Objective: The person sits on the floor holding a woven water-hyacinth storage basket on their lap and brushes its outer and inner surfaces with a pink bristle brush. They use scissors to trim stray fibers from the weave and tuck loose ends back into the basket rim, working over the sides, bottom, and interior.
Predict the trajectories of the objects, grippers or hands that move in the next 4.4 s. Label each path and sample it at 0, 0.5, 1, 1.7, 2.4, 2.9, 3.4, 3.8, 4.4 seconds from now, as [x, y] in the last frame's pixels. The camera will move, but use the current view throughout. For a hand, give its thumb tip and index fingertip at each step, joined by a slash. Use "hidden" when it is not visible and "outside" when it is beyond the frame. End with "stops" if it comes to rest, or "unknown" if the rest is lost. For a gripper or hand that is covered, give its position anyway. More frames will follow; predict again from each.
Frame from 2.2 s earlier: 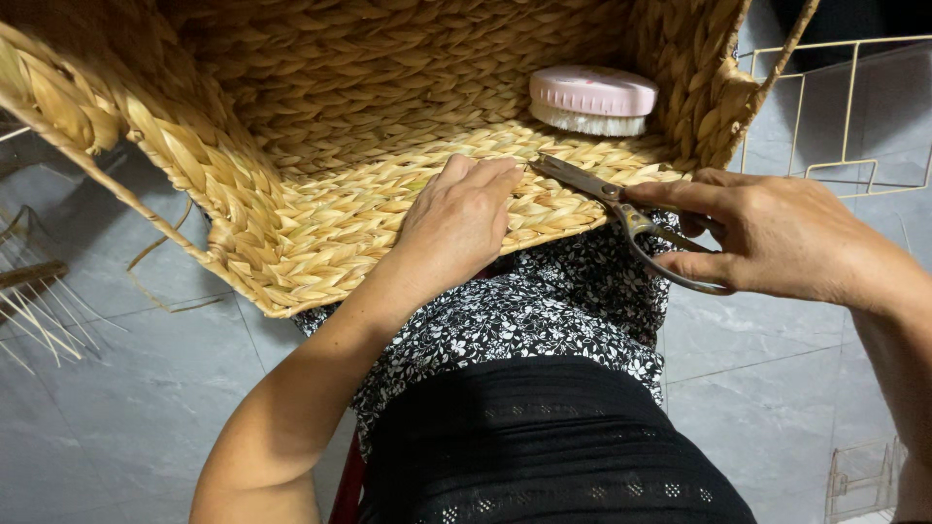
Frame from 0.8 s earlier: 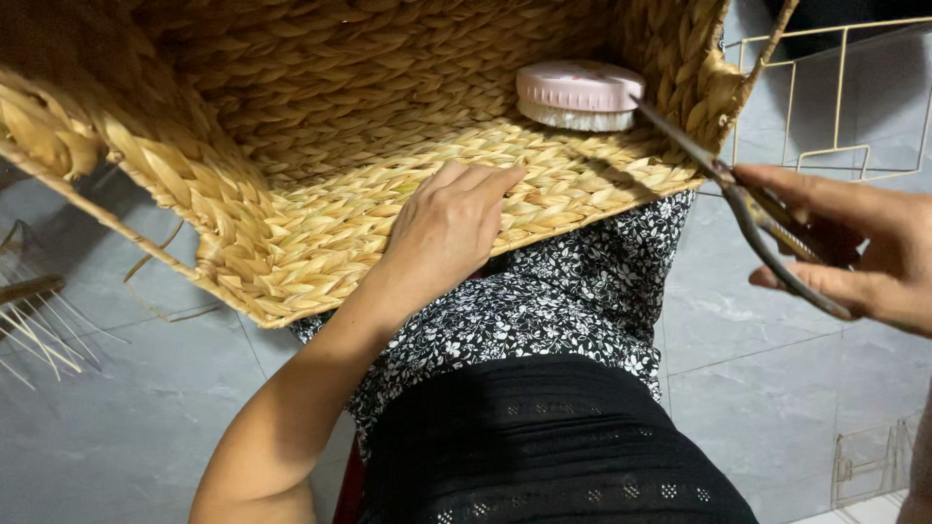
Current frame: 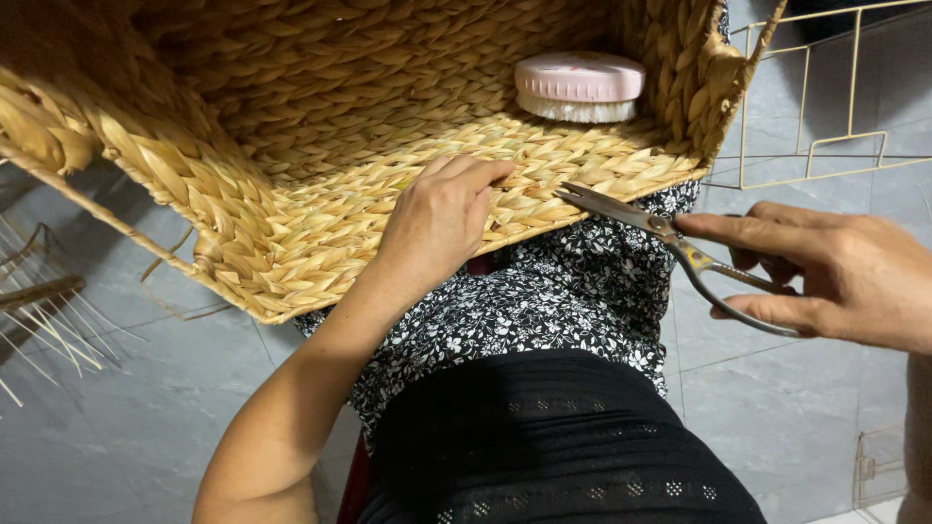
woven water-hyacinth basket: [386, 109] [388, 107] [385, 107] [387, 105] [376, 99] [375, 65] [384, 56] [378, 56] [390, 51]
large metal scissors: [679, 242] [681, 223] [669, 216] [646, 217] outside [812, 96] [860, 96] [839, 99] [864, 110]
left hand: [490, 190]/[508, 168] [524, 185]/[533, 178] [535, 179]/[530, 172] [531, 180]/[527, 171] [523, 162]/[511, 164] [563, 234]/[572, 180] [558, 235]/[565, 186] [557, 234]/[566, 187] [565, 226]/[560, 182]
right hand: [721, 312]/[692, 220] [730, 294]/[684, 202] [722, 278]/[674, 197] [688, 259]/[645, 199] [890, 143]/[920, 86] [779, 137]/[833, 96] [814, 140]/[874, 101] [816, 144]/[857, 106] [615, 86]/[614, 34]

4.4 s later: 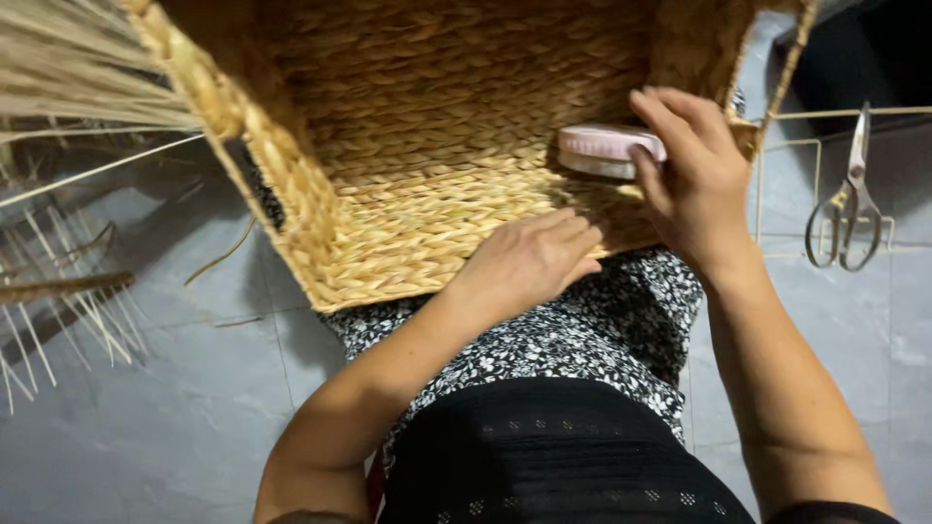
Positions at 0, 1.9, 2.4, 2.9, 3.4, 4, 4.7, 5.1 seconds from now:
woven water-hyacinth basket: [459, 109] [460, 91] [489, 85] [495, 84] [576, 56] [419, 43] outside outside
pink bristle brush: [609, 150] [615, 125] [445, 186] [641, 121] [498, 170] [587, 140] [564, 149] [551, 147]
left hand: [595, 271]/[593, 232] [354, 174]/[307, 132] [357, 179]/[315, 139] [369, 169]/[320, 128] [352, 188]/[317, 150] [301, 127]/outside outside outside
right hand: [649, 154]/[651, 112] [631, 94]/[613, 116] [446, 212]/[427, 160] [640, 133]/[645, 121] [501, 190]/[488, 138] [578, 166]/[583, 114] [558, 165]/[569, 113] [541, 169]/[551, 115]

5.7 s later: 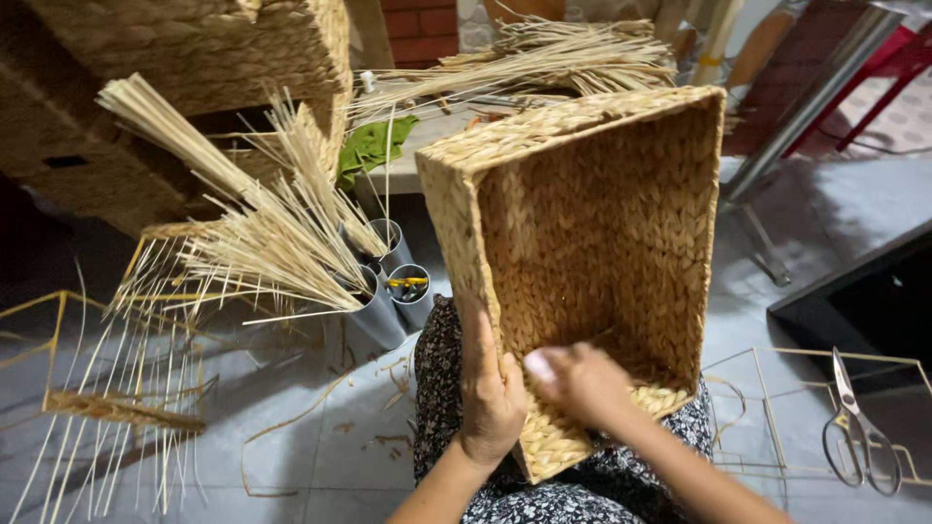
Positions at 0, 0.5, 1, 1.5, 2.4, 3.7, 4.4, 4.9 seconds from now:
woven water-hyacinth basket: [582, 262] [585, 264] [583, 264] [582, 264] [571, 262] [547, 252] [543, 251] [537, 252]
pink bristle brush: [545, 368] [523, 368] [554, 362] [603, 343] [527, 385] [510, 408] [535, 410] [504, 390]
left hand: [500, 354]/[479, 305] [501, 355]/[481, 308] [503, 354]/[481, 306] [505, 357]/[480, 306] [501, 349]/[473, 296] [489, 361]/[451, 314] [485, 360]/[443, 311] [482, 360]/[440, 312]
right hand: [549, 382]/[550, 356] [518, 395]/[515, 360] [553, 379]/[562, 356] [589, 362]/[609, 357] [524, 406]/[525, 364] [512, 434]/[514, 386] [537, 448]/[537, 393] [505, 420]/[510, 378]

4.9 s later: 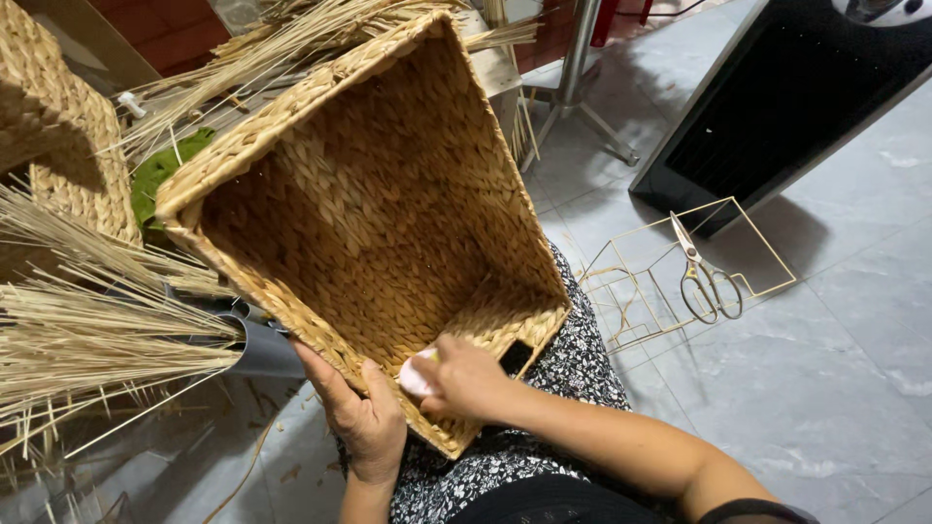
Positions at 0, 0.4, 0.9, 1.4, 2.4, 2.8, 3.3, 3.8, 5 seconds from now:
woven water-hyacinth basket: [379, 233] [385, 234] [384, 234] [389, 226] [408, 308] [392, 288] [405, 281] [413, 287] [418, 274]
pink bristle brush: [419, 374] [478, 300] [472, 308] [447, 303] [460, 322] [468, 313] [371, 407] [497, 280] [402, 396]
left hand: [369, 365]/[297, 340] [375, 361]/[300, 338] [389, 368]/[306, 350] [370, 336]/[316, 294] [342, 305]/[407, 243] [286, 349]/[228, 296] [308, 400]/[234, 368] [321, 402]/[250, 373] [326, 386]/[261, 351]
right hand: [430, 402]/[421, 359] [473, 327]/[488, 310] [462, 340]/[464, 301] [444, 327]/[447, 284] [454, 356]/[458, 306] [464, 341]/[466, 296] [374, 434]/[370, 385] [491, 300]/[503, 270] [411, 425]/[393, 372]

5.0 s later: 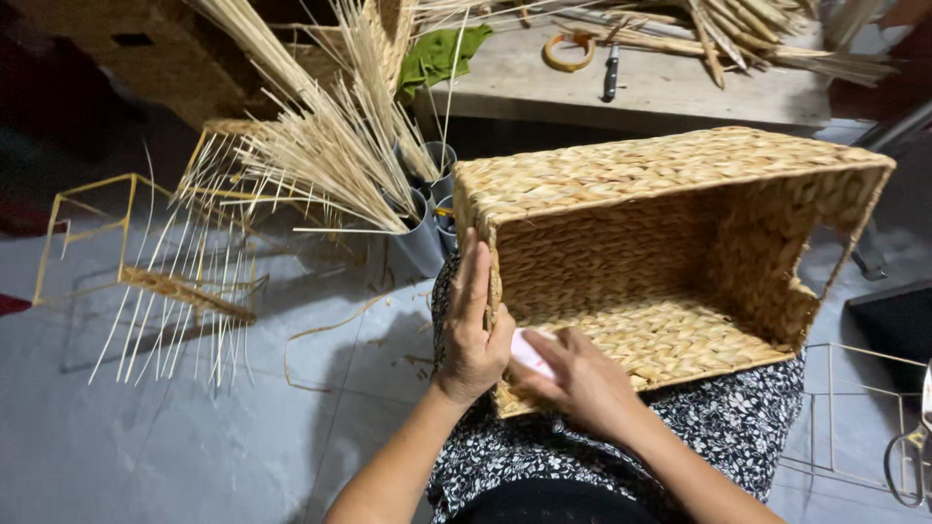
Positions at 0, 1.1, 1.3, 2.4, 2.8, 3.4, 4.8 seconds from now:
woven water-hyacinth basket: [648, 262] [661, 255] [660, 256] [661, 258] [593, 277] [561, 282] [545, 318]
pink bristle brush: [532, 352] [674, 297] [698, 292] [566, 346] [670, 334] [725, 321] [703, 339]
left hand: [496, 305]/[480, 246] [507, 303]/[496, 245] [511, 298]/[499, 240] [502, 303]/[490, 244] [478, 328]/[444, 279] [468, 329]/[437, 287] [444, 355]/[430, 325]
right hand: [527, 381]/[535, 327] [662, 303]/[679, 284] [681, 299]/[703, 281] [565, 365]/[574, 322] [657, 360]/[681, 317] [717, 341]/[747, 307] [630, 421]/[622, 394]

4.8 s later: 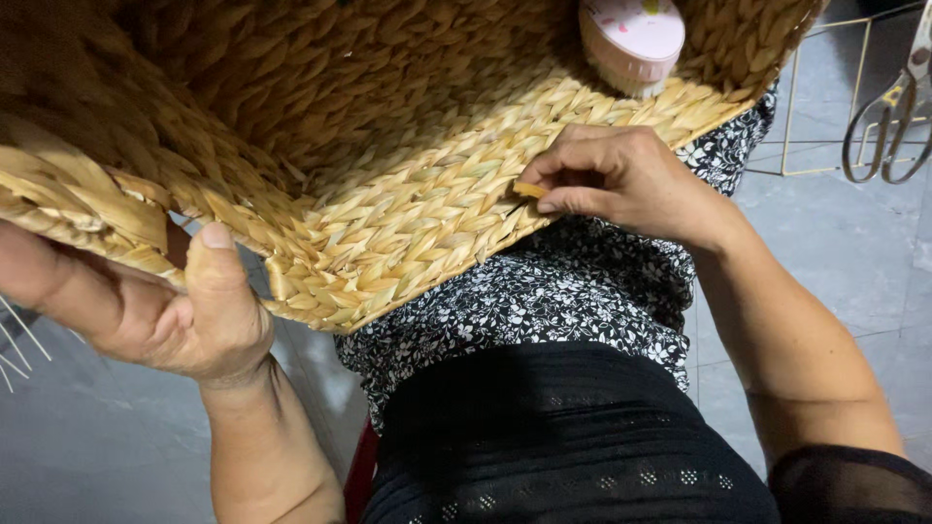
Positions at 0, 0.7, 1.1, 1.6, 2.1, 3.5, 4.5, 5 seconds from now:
woven water-hyacinth basket: [364, 124] [361, 134] [358, 140] [359, 141] [362, 143] [363, 139] stops
left hand: [234, 263]/[151, 251] [253, 317]/[208, 306] [511, 328]/[528, 303] [496, 251]/[526, 239] [496, 247]/[521, 225] [500, 251]/[522, 233] [506, 243]/[518, 224] [520, 247]/[529, 232]
right hand: [544, 207]/[527, 174] [540, 231]/[526, 221] [538, 230]/[531, 217] [535, 225]/[523, 212] [534, 223]/[527, 209] [532, 231]/[515, 218] [538, 212]/[522, 203] [534, 197]/[514, 189]

